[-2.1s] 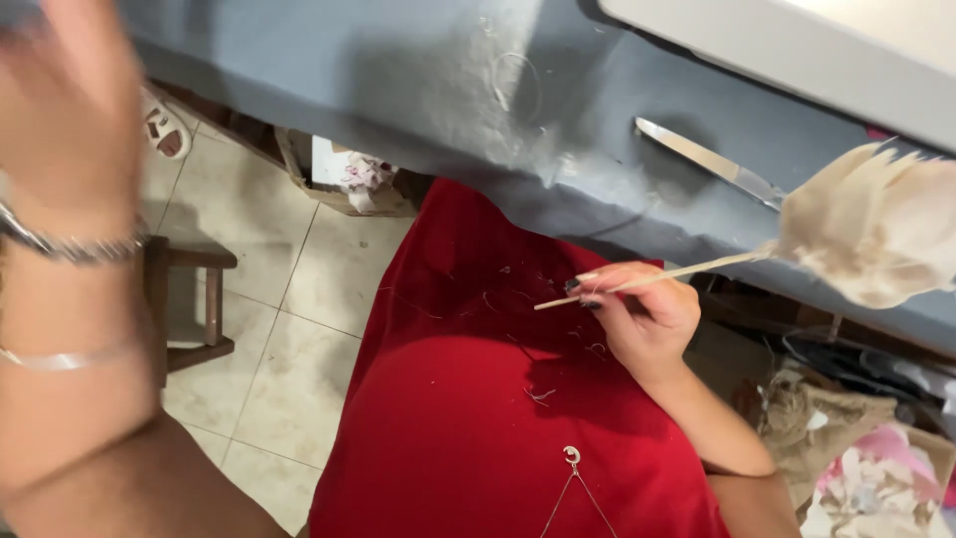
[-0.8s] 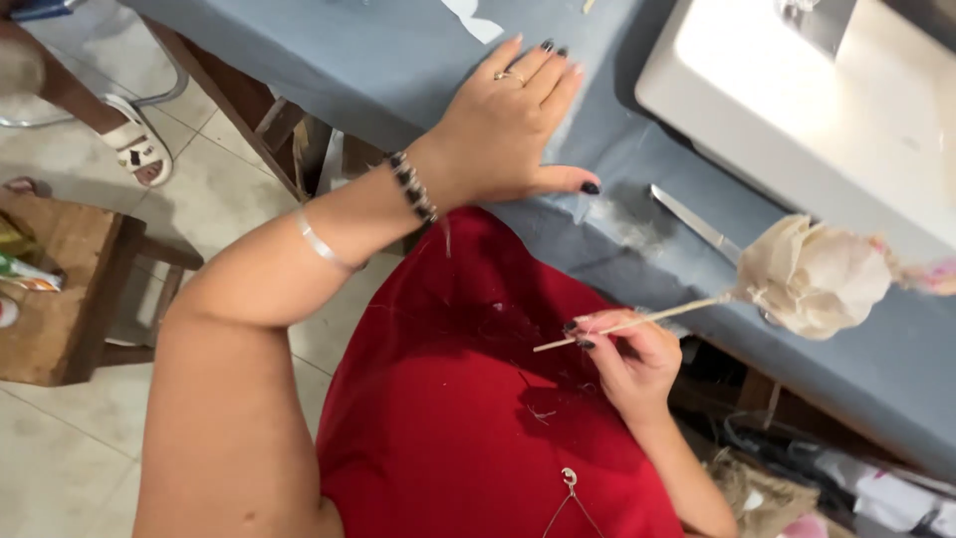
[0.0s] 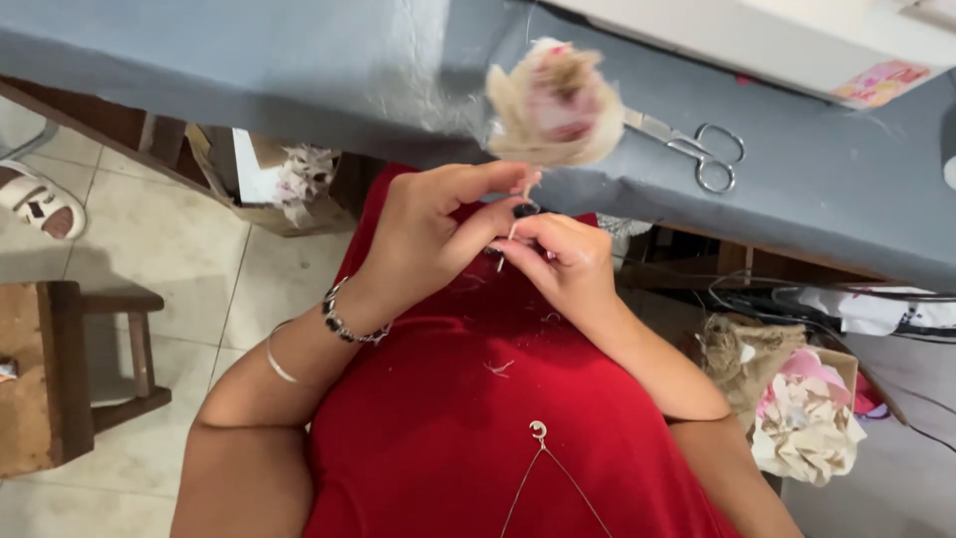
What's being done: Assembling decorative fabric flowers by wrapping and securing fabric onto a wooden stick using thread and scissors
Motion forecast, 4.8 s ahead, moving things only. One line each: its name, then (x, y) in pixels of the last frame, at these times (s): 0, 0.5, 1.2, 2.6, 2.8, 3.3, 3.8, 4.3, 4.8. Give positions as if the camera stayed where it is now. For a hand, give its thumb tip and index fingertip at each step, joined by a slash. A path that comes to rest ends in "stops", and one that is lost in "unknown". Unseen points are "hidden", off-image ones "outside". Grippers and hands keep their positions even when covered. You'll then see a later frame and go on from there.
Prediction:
cream and pink fabric flower on a wooden stick: (554, 111) (511, 179) (515, 219) (518, 282) (524, 283) (521, 296) (531, 304) stops
left hand: (515, 207)/(528, 173) (494, 225)/(488, 253) (486, 235)/(480, 260) (497, 265)/(509, 249) (502, 275)/(508, 253) (496, 280)/(501, 272) (505, 276)/(512, 280) (502, 269)/(511, 274) (499, 270)/(506, 271)
right hand: (498, 246)/(510, 240) (494, 248)/(510, 248) (531, 260)/(555, 250) (547, 252)/(543, 236) (552, 249)/(542, 237) (562, 252)/(546, 239) (543, 273)/(529, 269) (549, 276)/(547, 258) (551, 288)/(548, 292)

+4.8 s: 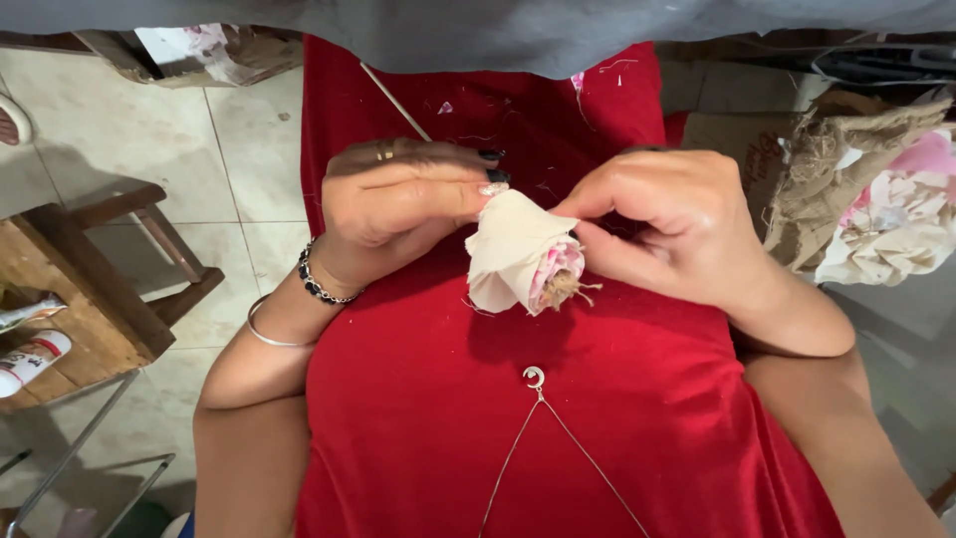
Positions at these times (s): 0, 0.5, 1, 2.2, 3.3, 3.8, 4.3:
cream and pink fabric flower on a wooden stick: (521, 254) (528, 259) (544, 267) (540, 254) (493, 273) (466, 211) (471, 202)
left hand: (477, 204)/(489, 200) (492, 216)/(499, 208) (494, 226)/(513, 217) (506, 223)/(513, 207) (489, 237)/(500, 215) (468, 203)/(461, 182) (478, 201)/(465, 188)
right hand: (560, 227)/(558, 227) (567, 211)/(556, 208) (547, 215)/(545, 210) (588, 220)/(575, 212) (560, 265)/(567, 245) (523, 212)/(560, 196) (543, 219)/(554, 230)

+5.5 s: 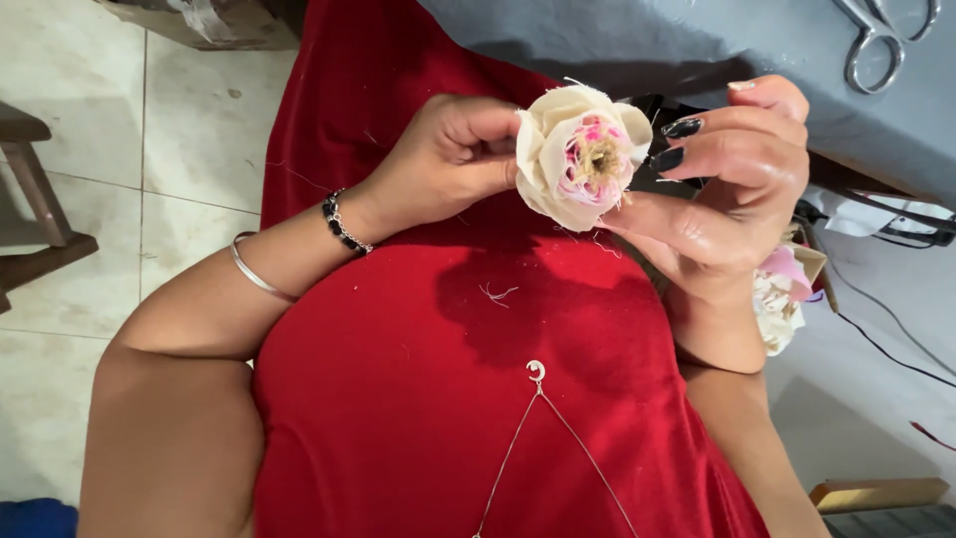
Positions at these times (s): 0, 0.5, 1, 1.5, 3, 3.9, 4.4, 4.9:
cream and pink fabric flower on a wooden stick: (580, 157) (619, 58) (671, 50) (700, 28) (661, 87) (646, 85) (644, 92) (643, 95)
left hand: (546, 171)/(545, 166) (576, 129)/(589, 103) (607, 122)/(626, 99) (625, 106)/(633, 70) (604, 133)/(601, 91) (597, 123)/(586, 103) (592, 125)/(561, 120) (593, 134)/(590, 109)
right hand: (588, 196)/(608, 210) (668, 154)/(693, 140) (678, 149)/(712, 132) (712, 138)/(762, 131) (640, 192)/(686, 179) (601, 153)/(633, 169) (629, 184)/(657, 193) (607, 184)/(647, 173)

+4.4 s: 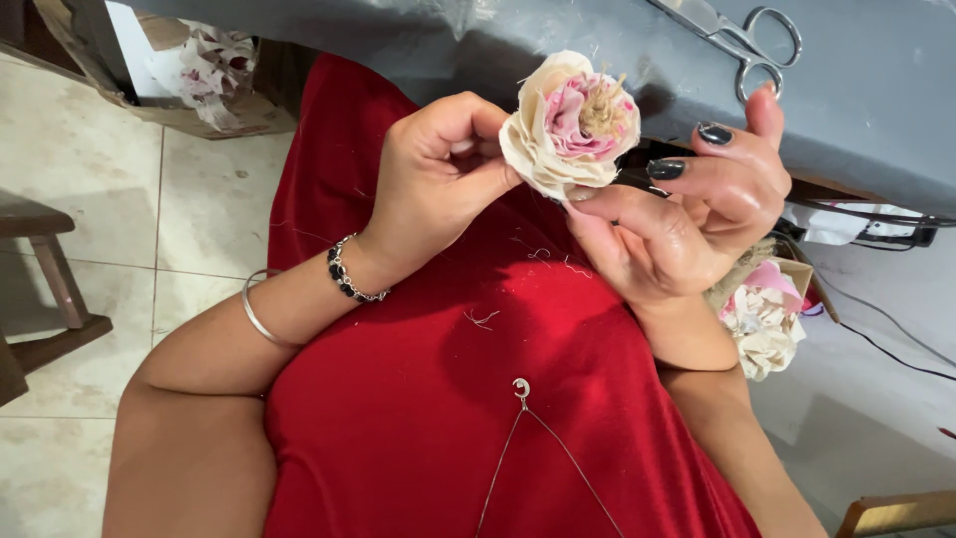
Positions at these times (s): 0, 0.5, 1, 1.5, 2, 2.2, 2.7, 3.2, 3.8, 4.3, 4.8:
cream and pink fabric flower on a wooden stick: (568, 127) (568, 129) (581, 139) (533, 270) (535, 274) (537, 276) (540, 261) (543, 268) (544, 267) (541, 264) (499, 203)
left hand: (535, 159)/(508, 157) (537, 165)/(531, 146) (540, 163)/(539, 147) (500, 234)/(518, 221) (504, 230)/(521, 229) (505, 232)/(521, 237) (496, 229)/(513, 222) (501, 228)/(515, 231) (500, 234)/(514, 228) (501, 233)/(516, 223) (479, 207)/(482, 197)
right hand: (565, 200)/(591, 205) (547, 201)/(580, 189) (545, 199)/(566, 195) (596, 228)/(578, 223) (554, 230)/(569, 235) (551, 232)/(569, 234) (585, 245)/(572, 231) (564, 214)/(571, 217) (555, 217)/(567, 218) (571, 220)/(580, 226) (567, 275)/(583, 193)

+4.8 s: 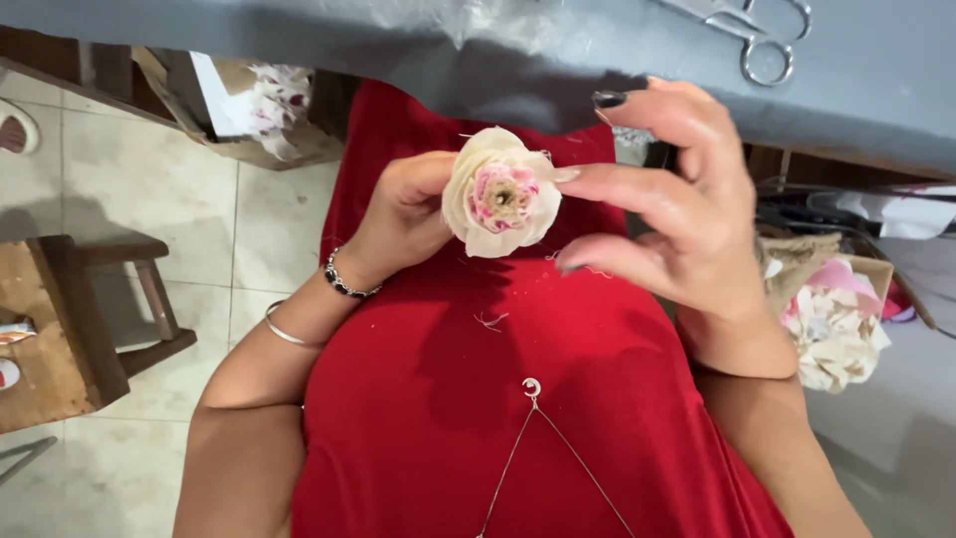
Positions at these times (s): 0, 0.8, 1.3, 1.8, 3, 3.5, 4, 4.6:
cream and pink fabric flower on a wooden stick: (500, 193) (499, 200) (506, 208) (469, 150) outside outside outside outside
left hand: (488, 201)/(491, 192) (473, 187)/(481, 170) (459, 178)/(472, 173) (458, 177)/(454, 174) (506, 61)/(518, 56) (530, 83)/(547, 59) (514, 104)/(523, 96) (377, 151)/(354, 122)
right hand: (560, 252)/(570, 173) (558, 205)/(548, 182) (535, 183)/(558, 196) (572, 172)/(573, 167) (504, 180)/(507, 171) (512, 185)/(506, 176) (511, 187)/(506, 175) (561, 24)/(554, 13)

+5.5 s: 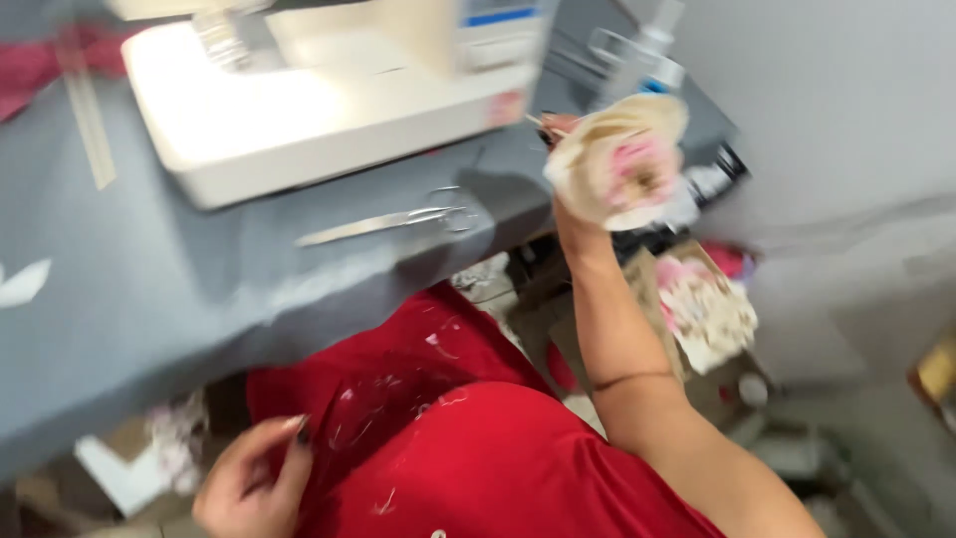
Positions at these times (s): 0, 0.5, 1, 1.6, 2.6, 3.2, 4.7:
cream and pink fabric flower on a wooden stick: (617, 161) (652, 180) (676, 126) (715, 65) (678, 59) (276, 402) (310, 415)
silver metal scissors: (388, 221) (388, 221) (388, 221) (388, 221) (388, 221) (388, 221) (401, 359)
left hand: (298, 438)/(290, 426) (296, 452)/(298, 423) (306, 429)/(285, 398) (287, 420)/(278, 403) (304, 439)/(300, 436) (309, 422)/(309, 420) (253, 454)/(263, 435)
right hand: (558, 152)/(555, 141) (625, 166)/(626, 161) (652, 149)/(654, 163) (664, 134)/(667, 130) (599, 169)/(600, 165) (335, 398)/(348, 388) (456, 425)/(446, 388)

